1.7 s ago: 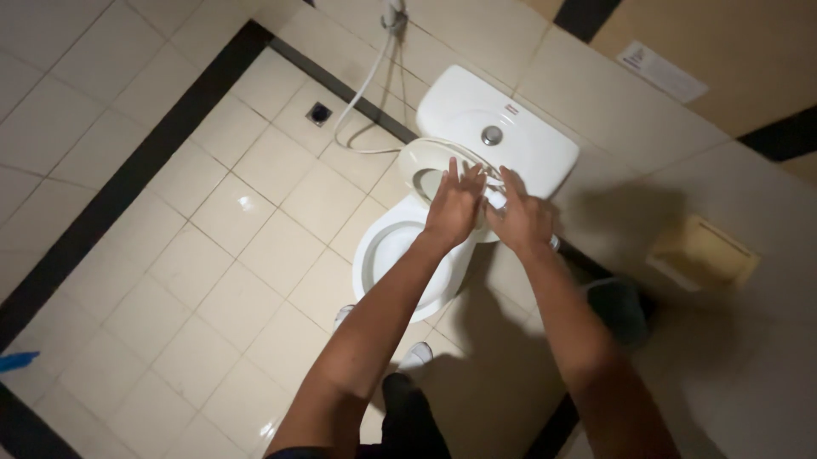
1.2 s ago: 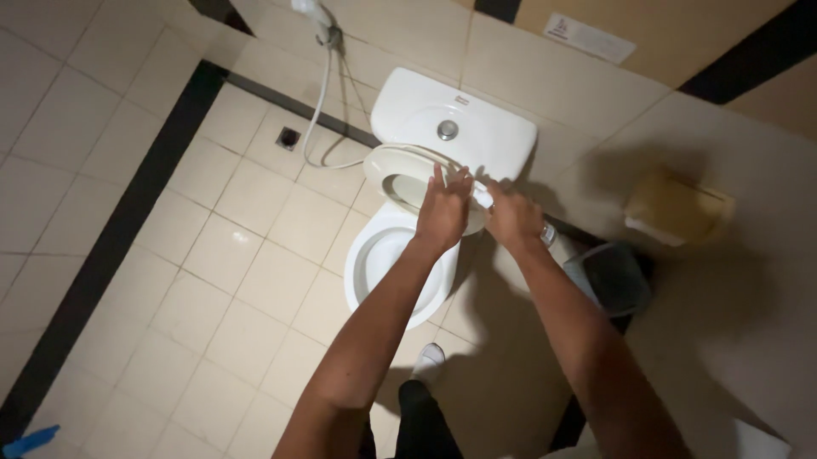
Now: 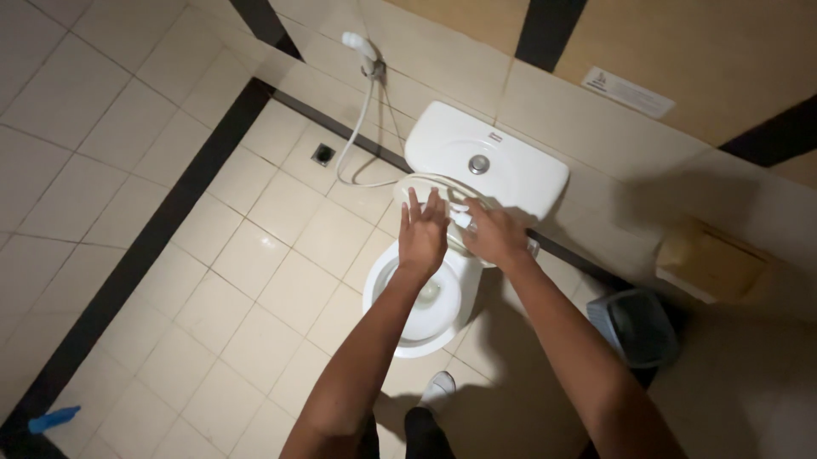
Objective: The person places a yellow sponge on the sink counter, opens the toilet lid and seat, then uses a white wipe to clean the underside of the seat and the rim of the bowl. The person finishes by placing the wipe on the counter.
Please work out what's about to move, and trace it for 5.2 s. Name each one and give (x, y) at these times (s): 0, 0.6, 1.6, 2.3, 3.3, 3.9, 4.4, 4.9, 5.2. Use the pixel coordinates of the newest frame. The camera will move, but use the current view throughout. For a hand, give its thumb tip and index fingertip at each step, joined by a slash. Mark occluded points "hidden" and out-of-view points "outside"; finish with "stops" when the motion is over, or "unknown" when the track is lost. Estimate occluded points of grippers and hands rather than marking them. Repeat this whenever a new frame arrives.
clear spray bottle with white nozzle: (484, 228) (456, 215) (461, 256) (458, 281) (417, 283) (442, 301) (452, 304) (460, 308) (467, 312)
left hand: (447, 222)/(441, 200) (416, 209)/(411, 187) (418, 246)/(436, 219) (420, 268)/(438, 247) (400, 270)/(400, 260) (420, 293)/(428, 291) (428, 296)/(438, 294) (436, 290)/(450, 286) (445, 295)/(459, 292)
right hand: (467, 234)/(468, 200) (440, 220)/(439, 197) (443, 252)/(454, 225) (445, 273)/(459, 254) (408, 274)/(413, 254) (441, 281)/(445, 270) (450, 282)/(457, 276) (454, 297)/(467, 278) (461, 299)/(481, 280)

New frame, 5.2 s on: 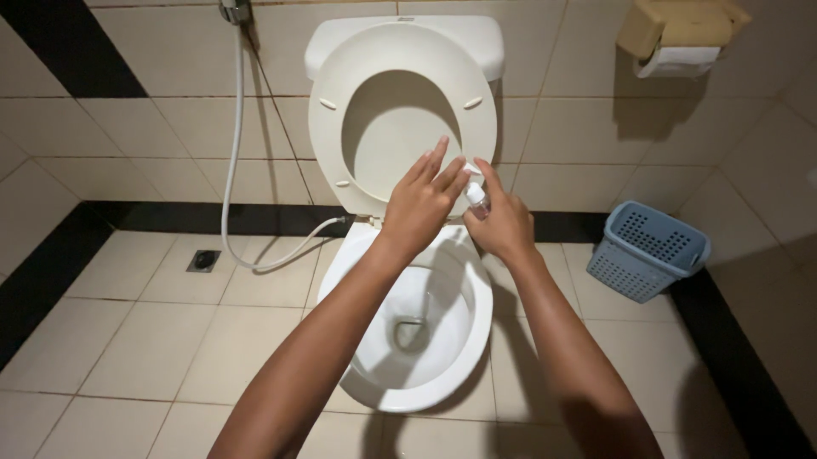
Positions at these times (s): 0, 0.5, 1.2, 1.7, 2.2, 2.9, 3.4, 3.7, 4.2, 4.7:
clear spray bottle with white nozzle: (489, 212) (490, 230) (467, 250) (445, 250) (393, 238) (349, 246) (364, 249) (369, 254) (396, 267) (416, 271)
left hand: (446, 191)/(463, 169) (450, 212)/(466, 191) (422, 237)/(435, 221) (396, 237)/(409, 219) (346, 225)/(359, 207) (297, 245)/(306, 226) (314, 249)/(322, 228) (321, 252)/(328, 232) (344, 268)/(354, 247) (366, 269)/(377, 247)
right hand: (469, 211)/(480, 155) (465, 228)/(475, 201) (442, 250)/(448, 228) (431, 259)/(429, 209) (367, 238)/(370, 195) (323, 250)/(326, 220) (340, 251)/(344, 230) (341, 260)/(347, 229) (373, 272)/(377, 254) (394, 281)/(397, 241)

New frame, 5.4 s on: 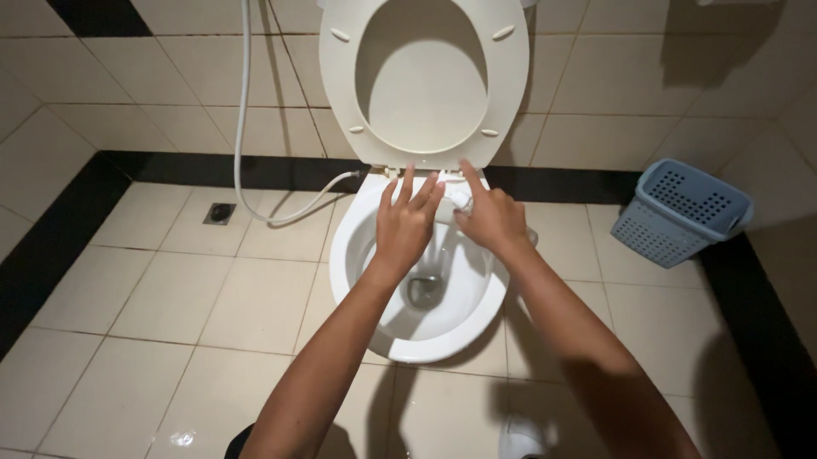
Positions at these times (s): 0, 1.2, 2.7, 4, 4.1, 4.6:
clear spray bottle with white nozzle: (483, 215) (438, 158) (462, 176) (511, 211) (506, 212) (481, 220)
left hand: (424, 208)/(439, 185) (374, 155)/(390, 129) (403, 174)/(417, 151) (454, 211)/(468, 188) (450, 215)/(463, 191) (430, 227)/(437, 203)
right hand: (456, 216)/(464, 165) (416, 159)/(417, 139) (441, 170)/(444, 154) (480, 212)/(492, 174) (472, 215)/(486, 178) (453, 228)/(458, 201)

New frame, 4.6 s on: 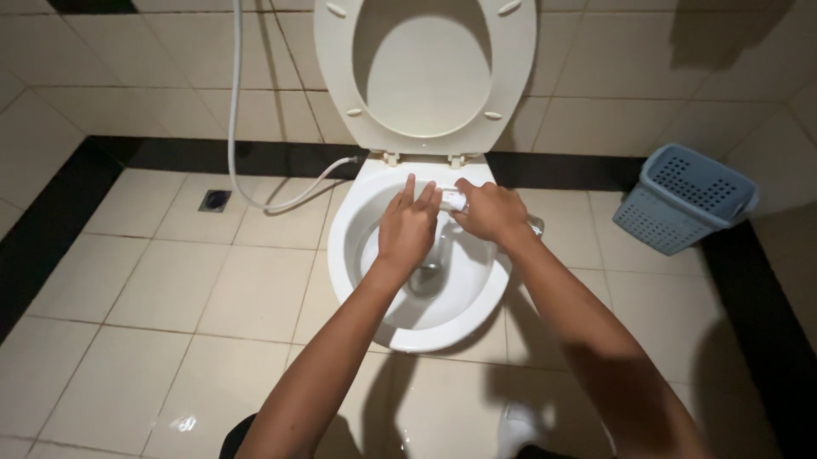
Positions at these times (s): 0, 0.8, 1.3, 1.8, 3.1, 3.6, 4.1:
clear spray bottle with white nozzle: (483, 209) (408, 216) (416, 224) (441, 228) (509, 237) (475, 233) (418, 236)
left hand: (430, 216)/(437, 192) (356, 227)/(360, 206) (360, 226)/(366, 209) (389, 224)/(397, 207) (454, 226)/(466, 206) (420, 225)/(429, 209) (364, 241)/(373, 221)
right hand: (453, 217)/(459, 190) (388, 224)/(388, 196) (400, 229)/(393, 205) (425, 245)/(412, 202) (495, 246)/(488, 222) (456, 244)/(446, 195) (403, 250)/(397, 224)

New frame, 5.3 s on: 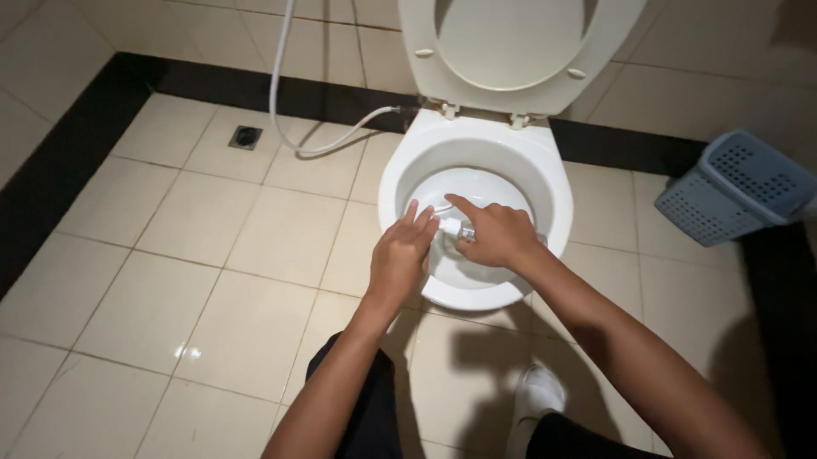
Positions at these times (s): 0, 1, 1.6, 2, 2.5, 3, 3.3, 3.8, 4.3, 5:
clear spray bottle with white nozzle: (483, 235) (563, 254) (603, 293) (611, 310) (570, 289) (497, 270) (463, 268) (442, 280) (481, 298) (550, 336)
left hand: (420, 243)/(435, 218) (496, 253)/(520, 231) (547, 281)/(563, 258) (550, 296)/(562, 274) (509, 285)/(514, 264) (438, 278)/(442, 252) (408, 285)/(406, 261) (389, 299)/(386, 276) (421, 314)/(421, 290) (487, 332)/(492, 311)
right hand: (463, 244)/(448, 196) (546, 265)/(541, 232) (578, 298)/(569, 254) (588, 312)/(580, 290) (546, 295)/(537, 267) (484, 281)/(463, 239) (450, 281)/(436, 261) (429, 296)/(402, 262) (465, 311)/(447, 282) (530, 343)/(516, 309)

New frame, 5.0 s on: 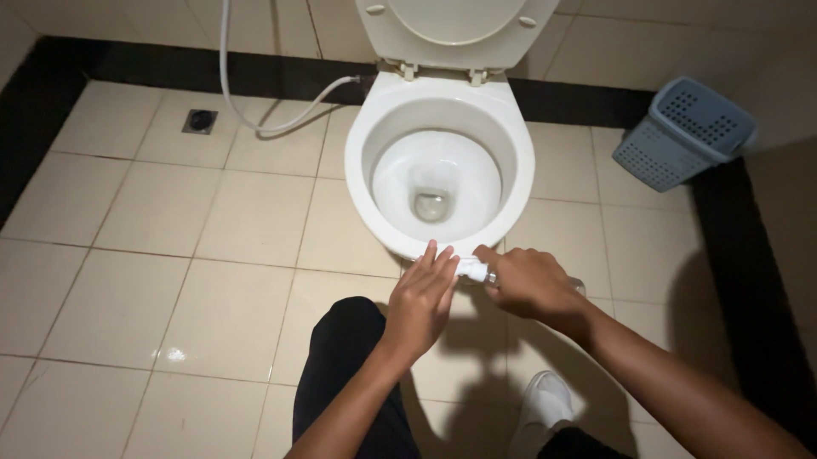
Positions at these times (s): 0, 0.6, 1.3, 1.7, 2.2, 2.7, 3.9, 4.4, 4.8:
clear spray bottle with white nozzle: (511, 278) (547, 281) (519, 237) (477, 221) (441, 215) (418, 206) (312, 173) outside hidden
left hand: (452, 281)/(455, 260) (489, 275)/(495, 254) (461, 242)/(467, 218) (420, 232)/(422, 206) (385, 236)/(385, 210) (367, 229)/(364, 204) (254, 217)/(246, 190) outside unknown
right hand: (493, 288)/(479, 259) (526, 283)/(523, 267) (500, 246)/(495, 220) (465, 230)/(445, 196) (428, 225)/(411, 200) (408, 215)/(392, 195) (298, 196)/(265, 163) outside unknown

